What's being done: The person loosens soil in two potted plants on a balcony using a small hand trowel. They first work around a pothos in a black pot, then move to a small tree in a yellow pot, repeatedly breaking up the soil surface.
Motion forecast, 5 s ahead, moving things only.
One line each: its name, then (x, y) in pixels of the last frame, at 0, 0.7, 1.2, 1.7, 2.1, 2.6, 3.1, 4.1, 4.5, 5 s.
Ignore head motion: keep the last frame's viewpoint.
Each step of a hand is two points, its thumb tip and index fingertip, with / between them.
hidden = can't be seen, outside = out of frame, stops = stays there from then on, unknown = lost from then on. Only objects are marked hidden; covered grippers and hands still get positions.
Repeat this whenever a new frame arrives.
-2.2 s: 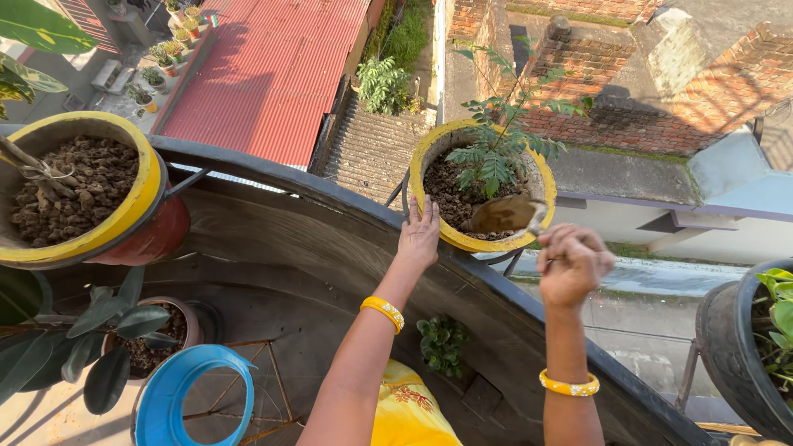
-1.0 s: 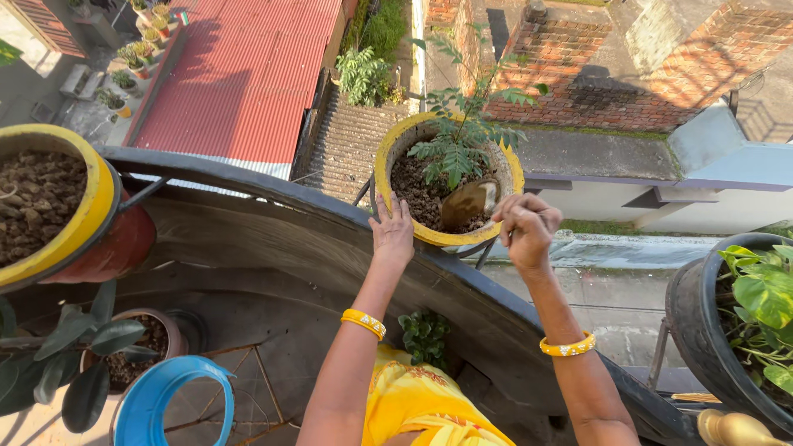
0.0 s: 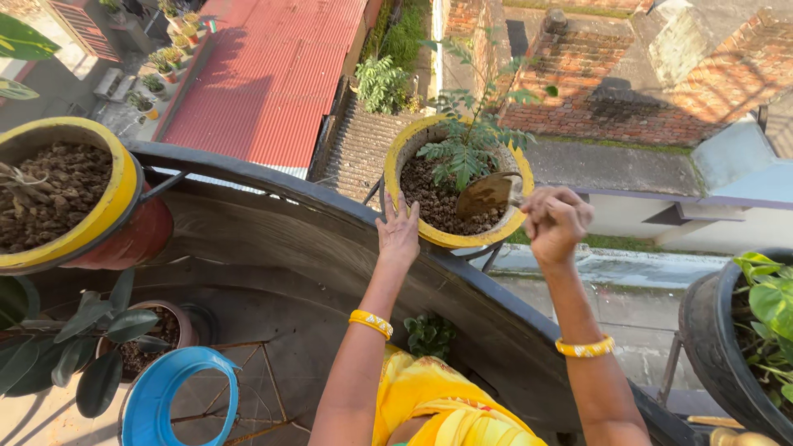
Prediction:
small metal hand trowel: (498, 193) (498, 194) (489, 193) (540, 180) (507, 195) (513, 191) (507, 197) (510, 188) (526, 169) (508, 181)
left hand: (405, 238)/(414, 202) (407, 239)/(413, 216) (408, 239)/(414, 210) (409, 243)/(414, 215) (408, 243)/(411, 219) (410, 241)/(412, 218) (408, 243)/(411, 215) (409, 246)/(412, 214) (412, 248)/(412, 214) (419, 251)/(414, 215)
right hand: (554, 204)/(543, 214) (528, 196)/(518, 206) (506, 208)/(495, 203) (583, 183)/(571, 207) (572, 183)/(565, 205) (559, 174)/(551, 194) (560, 170)/(555, 192) (543, 163)/(538, 184) (562, 168)/(550, 184) (519, 183)/(510, 187)

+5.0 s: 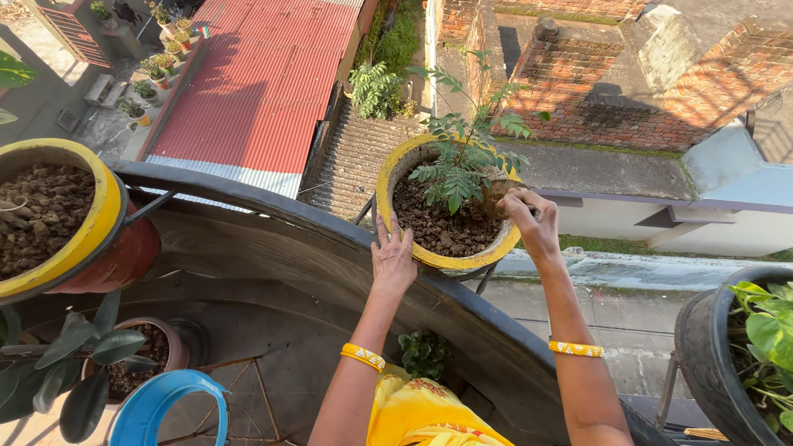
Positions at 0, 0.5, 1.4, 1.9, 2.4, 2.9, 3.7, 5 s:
small metal hand trowel: (501, 197) (506, 216) (523, 197) (505, 198) (505, 209) (500, 203) (518, 202) (517, 176)
right hand: (513, 200)/(504, 203) (529, 246)/(521, 258) (536, 233)/(523, 241) (529, 226)/(522, 242) (538, 225)/(532, 242) (522, 211)/(518, 228) (550, 222)/(538, 232) (522, 215)/(518, 220)

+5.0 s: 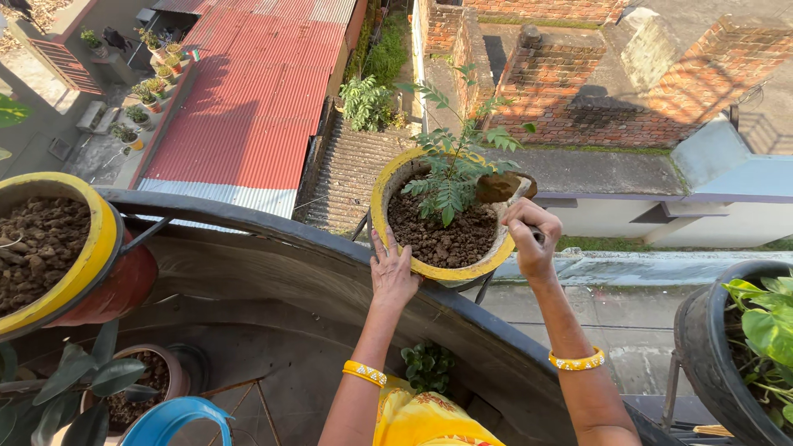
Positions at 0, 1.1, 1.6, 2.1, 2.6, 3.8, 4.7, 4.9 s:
small metal hand trowel: (511, 188) (504, 202) (504, 195) (495, 192) (510, 184) (498, 177) (489, 188) (498, 197)
right hand: (517, 226)/(514, 232) (524, 217)/(521, 233) (519, 204)/(516, 218) (510, 196)/(507, 212) (518, 208)/(515, 221) (493, 208)/(494, 211) (500, 195)/(496, 205) (514, 199)/(511, 212)

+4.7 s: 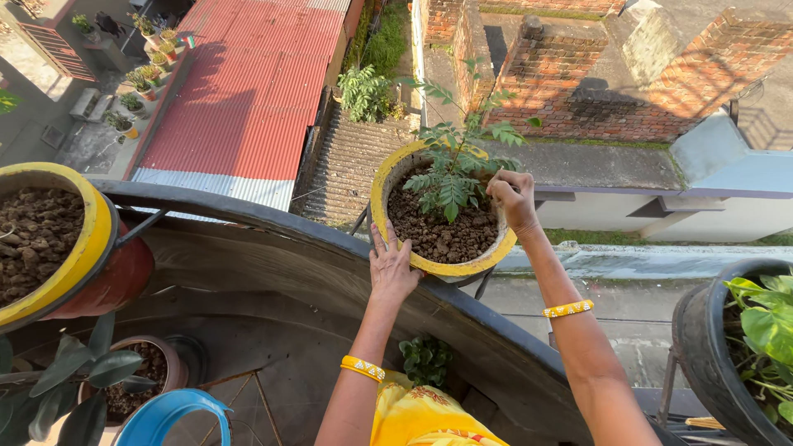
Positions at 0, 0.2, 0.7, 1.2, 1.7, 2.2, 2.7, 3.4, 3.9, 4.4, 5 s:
small metal hand trowel: (488, 182) (497, 191) (496, 186) (491, 177) (497, 158) (500, 166) (492, 179) (503, 179) (481, 179) (489, 179) (466, 206)
left hand: (421, 274)/(407, 248) (423, 276)/(406, 249) (421, 273)/(407, 247) (419, 272)/(405, 248) (420, 275)/(406, 248) (420, 274)/(405, 246) (419, 272)/(405, 247) (420, 275)/(406, 246) (422, 274)/(409, 246) (421, 274)/(408, 248) (426, 273)/(399, 221)
right hand: (499, 189)/(495, 200) (513, 194)/(510, 207) (514, 188)/(512, 205) (507, 170)/(501, 186) (497, 172)/(488, 182) (515, 177)/(509, 192) (496, 194)/(492, 201) (521, 181)/(512, 193) (479, 184)/(482, 194) (494, 183)/(486, 193) (514, 268)/(514, 267)

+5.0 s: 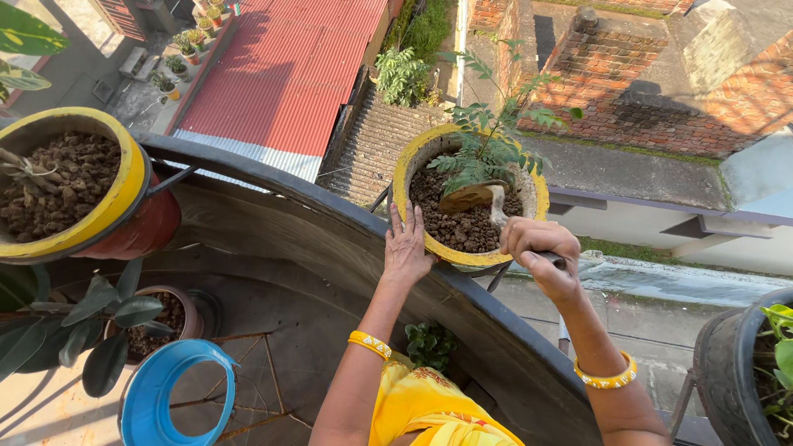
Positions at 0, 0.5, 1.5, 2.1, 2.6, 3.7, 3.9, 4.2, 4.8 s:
small metal hand trowel: (486, 196) (463, 201) (473, 190) (468, 189) (476, 190) (463, 194) (447, 178) (454, 191) (453, 186)
right hand: (526, 264)/(526, 263) (505, 210)/(486, 226) (534, 238)/(520, 244) (527, 227)/(514, 237) (545, 218)/(531, 230) (525, 213)/(512, 226) (491, 203)/(482, 216) (507, 199)/(496, 212) (501, 194)/(491, 205)

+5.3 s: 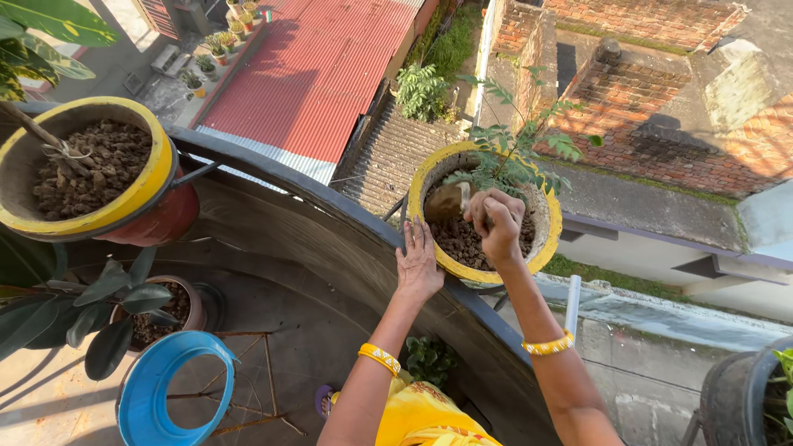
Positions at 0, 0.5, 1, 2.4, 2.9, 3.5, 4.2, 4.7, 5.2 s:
small metal hand trowel: (455, 199) (457, 186) (460, 186) (450, 193) (459, 190) (459, 186) (466, 185) (471, 183) (475, 177)
left hand: (439, 272)/(423, 222) (438, 274)/(424, 224) (441, 274)/(429, 227) (428, 291)/(435, 242) (431, 295)/(443, 246) (429, 287)/(442, 243) (442, 268)/(441, 240) (445, 256)/(421, 215) (446, 258)/(424, 217)
right hand: (493, 208)/(484, 223) (489, 186)/(483, 203) (494, 194)/(483, 208) (486, 199)/(474, 216) (480, 198)/(467, 211) (484, 197)/(473, 213) (498, 198)/(486, 213) (500, 193)/(488, 208) (507, 178)/(498, 196)

